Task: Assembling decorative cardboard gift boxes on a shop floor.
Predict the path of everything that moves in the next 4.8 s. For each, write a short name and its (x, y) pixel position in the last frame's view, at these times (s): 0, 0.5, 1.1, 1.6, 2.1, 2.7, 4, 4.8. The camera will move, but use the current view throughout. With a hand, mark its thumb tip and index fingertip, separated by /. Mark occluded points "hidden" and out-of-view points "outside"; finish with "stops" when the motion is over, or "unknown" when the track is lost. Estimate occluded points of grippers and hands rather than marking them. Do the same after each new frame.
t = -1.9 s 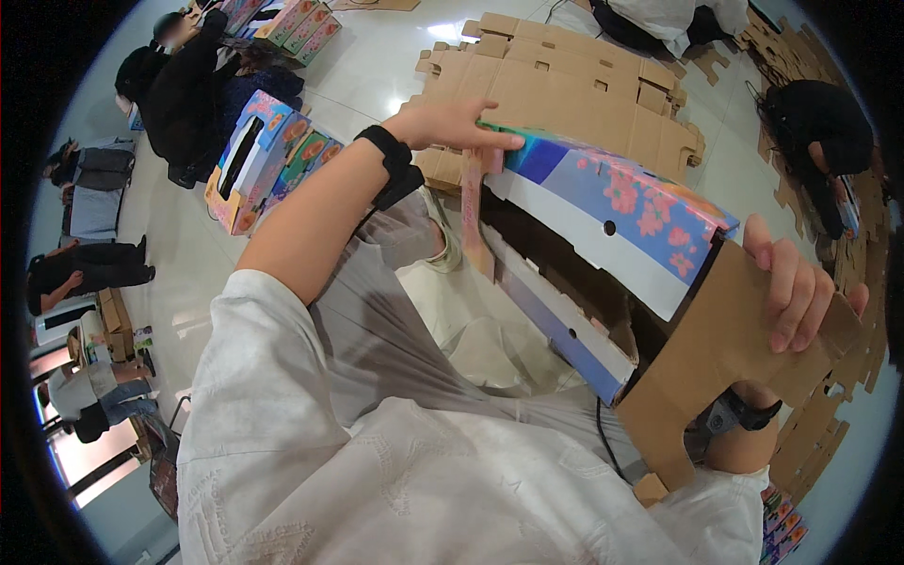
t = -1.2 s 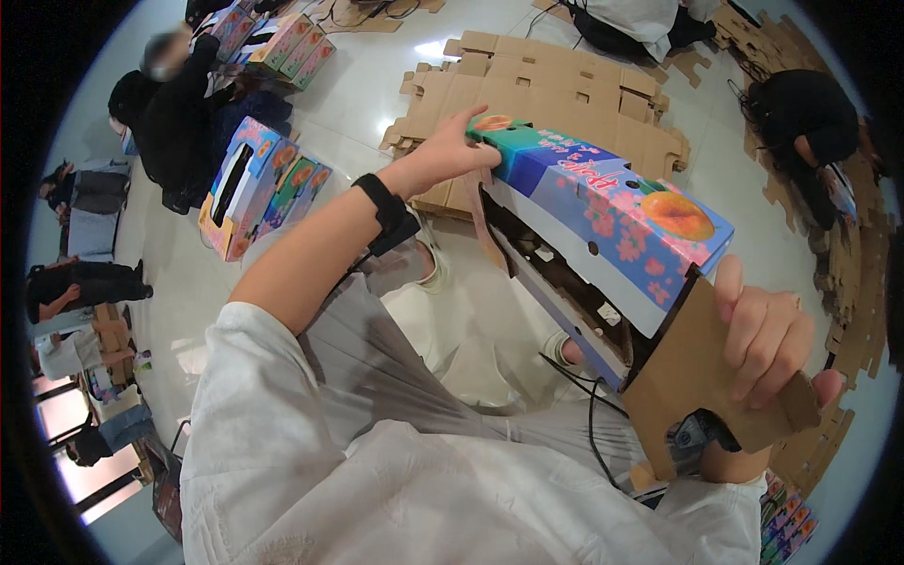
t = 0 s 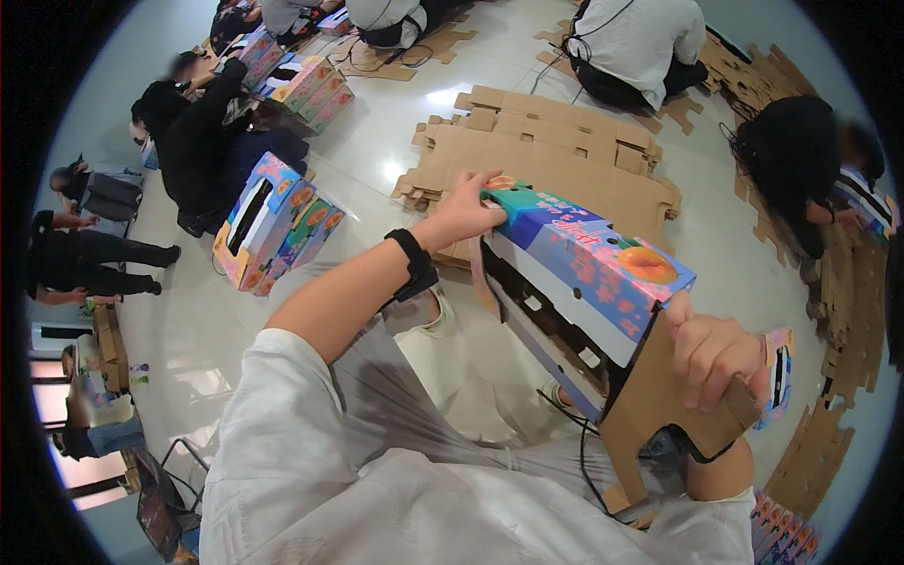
colorful peach-print cardboard gift box: (586, 297) (586, 301) (585, 302) (585, 294) (582, 304) (599, 321) (611, 113) (649, 130)
left hand: (497, 215)/(496, 174) (497, 203)/(490, 162) (497, 200)/(495, 163) (491, 195)/(499, 161) (515, 197)/(495, 149) (522, 293)/(494, 232) (527, 177)/(450, 133) (564, 200)/(476, 109)
right hand: (769, 385)/(712, 410) (761, 347)/(710, 389) (743, 351)/(705, 383) (710, 360)/(687, 378) (769, 302)/(728, 361) (784, 265)/(775, 314) (621, 202)/(623, 183) (635, 203)/(650, 177)

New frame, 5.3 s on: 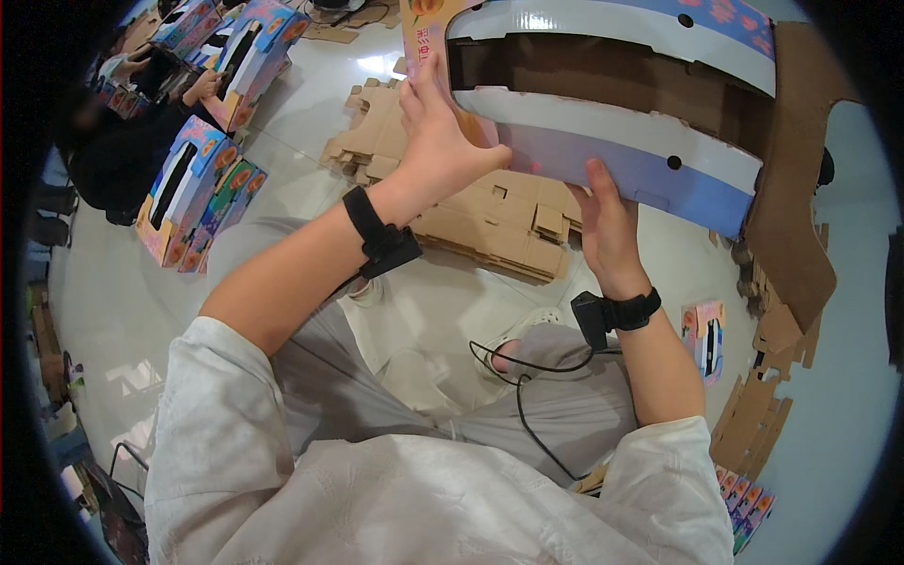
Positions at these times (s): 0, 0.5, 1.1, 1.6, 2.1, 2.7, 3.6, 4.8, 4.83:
colorful peach-print cardboard gift box: (607, 92) (602, 91) (603, 92) (603, 89) (612, 88) (607, 83) (557, 125) (517, 174) (517, 174)
left hand: (500, 150)/(426, 60) (494, 151)/(426, 59) (517, 180)/(444, 62) (510, 168)/(435, 68) (498, 151)/(440, 58) (494, 154)/(439, 55) (485, 213)/(484, 197) (486, 243)/(482, 230) (487, 244)/(483, 231)
right hand: (590, 163)/(598, 141) (590, 165)/(593, 143) (593, 164)/(602, 145) (590, 166)/(605, 142) (586, 166)/(606, 151) (585, 164)/(599, 147) (556, 165)/(572, 157) (542, 176)/(544, 178) (543, 176)/(544, 178)

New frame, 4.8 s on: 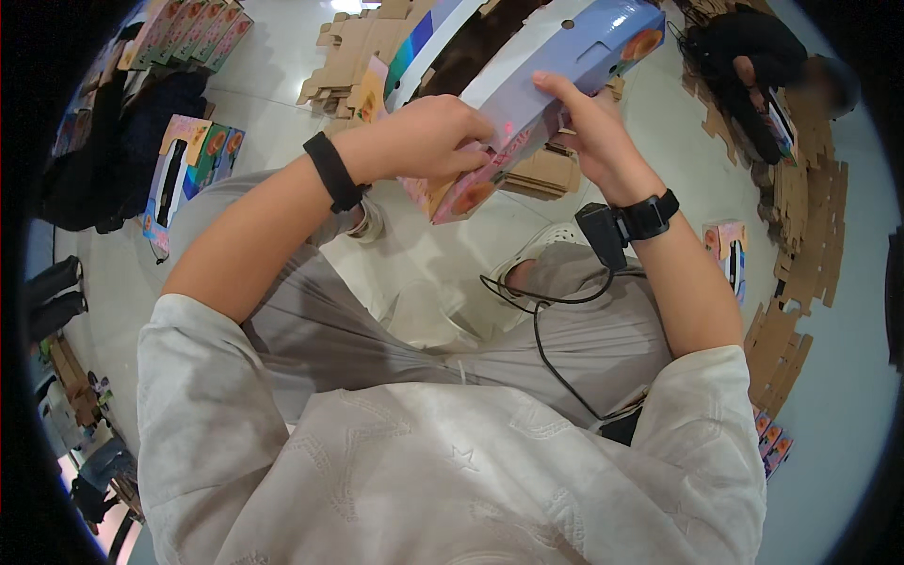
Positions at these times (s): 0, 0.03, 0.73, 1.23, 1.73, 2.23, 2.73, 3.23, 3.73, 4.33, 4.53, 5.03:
colorful peach-print cardboard gift box: (508, 78) (509, 78) (511, 68) (505, 77) (509, 79) (488, 84) (450, 81) (508, 86) (497, 107) (449, 94) (445, 86) (398, 43)
left hand: (481, 159)/(475, 144) (482, 159)/(476, 145) (476, 147)/(471, 141) (481, 152)/(478, 144) (472, 164)/(477, 147) (403, 68)/(399, 51) (363, 17)/(358, 4) (382, 15)/(382, 23) (375, 14)/(381, 22) (299, 18)/(307, 23) (266, 23)/(276, 26) (321, 64)/(330, 60)
right hand: (540, 77)/(542, 81) (540, 77)/(542, 81) (544, 69)/(552, 69) (547, 71)/(543, 77) (552, 74)/(553, 73) (581, 79)/(583, 65) (602, 107)/(606, 83) (660, 94)/(633, 88) (671, 103)/(630, 98) (623, 122)/(619, 109) (633, 114)/(634, 101) (693, 114)/(696, 107)

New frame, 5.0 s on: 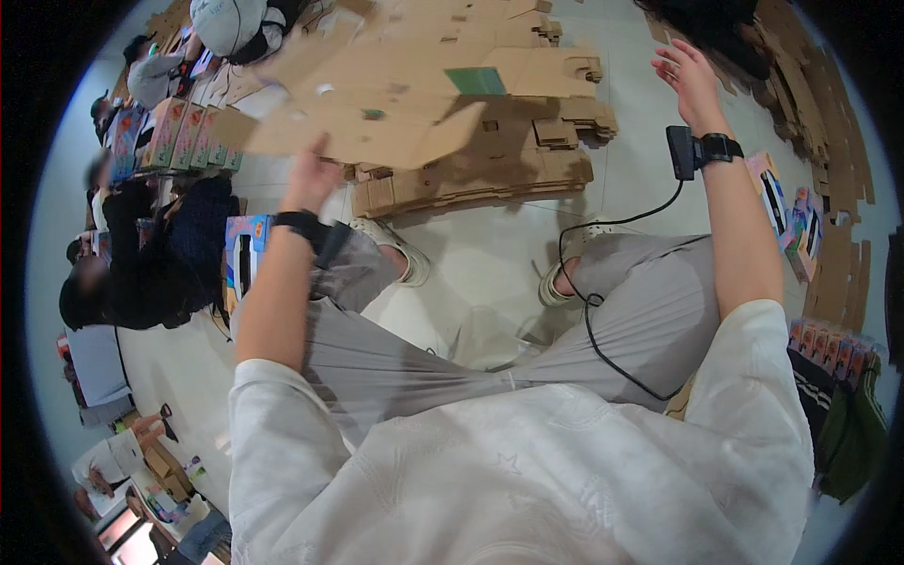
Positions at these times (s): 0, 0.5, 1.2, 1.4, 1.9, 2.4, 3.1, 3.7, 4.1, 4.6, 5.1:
colorful peach-print cardboard gift box: (374, 92) (444, 113) (378, 9) (456, 45) (464, 106) (483, 100) stops
colorful peach-print cardboard gift box: (768, 194) (768, 194) (768, 194) (768, 194) (768, 194) (768, 194) (768, 194) (768, 194) (768, 194) (724, 214) (724, 213)
left hand: (319, 132)/(327, 127) (412, 159)/(416, 152) (333, 31)/(347, 20) (407, 99)/(419, 92) (456, 173)/(470, 173) (388, 57)/(400, 62) (398, 126)/(411, 134) (424, 124)/(433, 141) (431, 130)/(441, 148) (428, 143)/(439, 155) (428, 156)/(438, 167)
right hand: (668, 49)/(669, 43) (656, 51)/(656, 41) (654, 48)/(652, 40) (652, 50)/(647, 41) (597, 56)/(592, 56) (543, 85)/(538, 85) (539, 185)/(532, 177) (580, 158)/(581, 163) (575, 190)/(576, 195) (676, 183)/(688, 188) (670, 197)/(710, 192)

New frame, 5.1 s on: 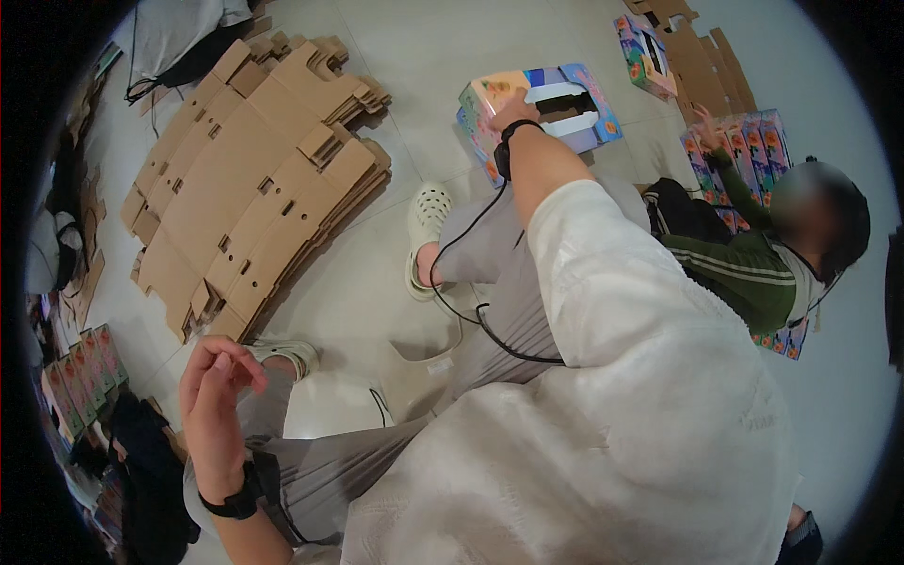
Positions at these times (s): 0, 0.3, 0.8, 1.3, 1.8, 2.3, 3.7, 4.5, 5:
colorful peach-print cardboard gift box: (548, 110) (455, 63) (224, 277) hidden (138, 548) hidden (142, 464) (174, 442) (176, 476)
left hand: (222, 356)/(238, 352) (215, 347)/(231, 344) (157, 287)/(182, 272) (185, 286)/(172, 277) (194, 258)/(150, 277) (191, 286)/(122, 313) (193, 328)/(107, 319) (196, 380)/(92, 339) (226, 344)/(115, 326)
right hand: (484, 125)/(523, 93) (407, 57)/(439, 24) (339, 326)/(275, 337) (341, 336)/(301, 279) (269, 336)/(274, 285) (263, 348)/(275, 322) (308, 214)/(314, 214) (305, 205)/(317, 220) (328, 231)/(324, 241)

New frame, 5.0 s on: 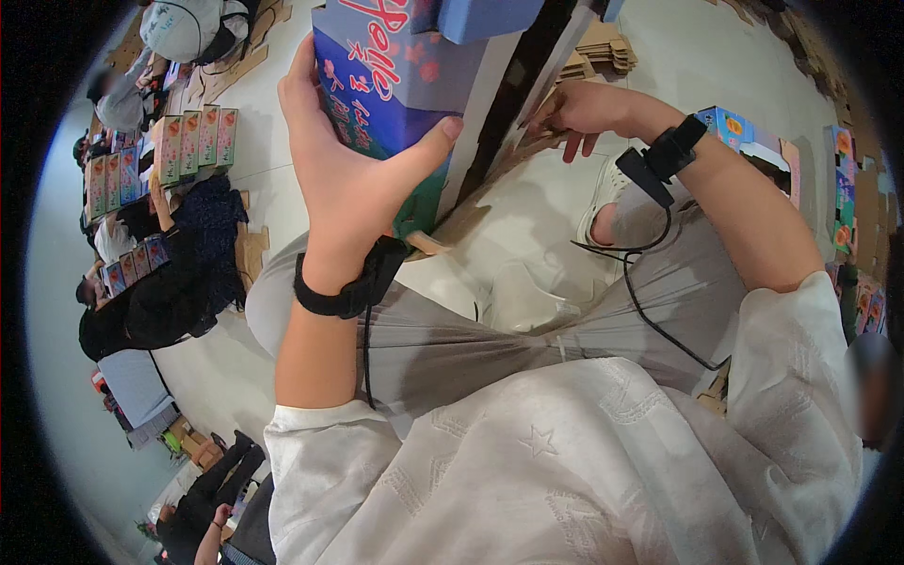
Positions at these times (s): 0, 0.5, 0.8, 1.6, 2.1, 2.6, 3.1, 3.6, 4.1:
colorful peach-print cardboard gift box: (452, 99) (447, 76) (445, 87) (470, 108) (468, 96) (479, 103) (412, 87) (452, 92) (444, 95)
left hand: (453, 126)/(329, 40) (438, 114)/(324, 59) (429, 114)/(335, 71) (407, 120)/(370, 91) (414, 123)/(377, 80) (427, 125)/(383, 84) (433, 116)/(336, 76) (475, 128)/(391, 65) (455, 131)/(395, 64)
right hand: (552, 127)/(537, 135) (566, 34)/(565, 42) (540, 34)/(552, 13) (568, 12)/(581, 15) outside outside/(563, 6) (512, 43)/outside (504, 66)/(506, 18) (506, 79)/(521, 51)

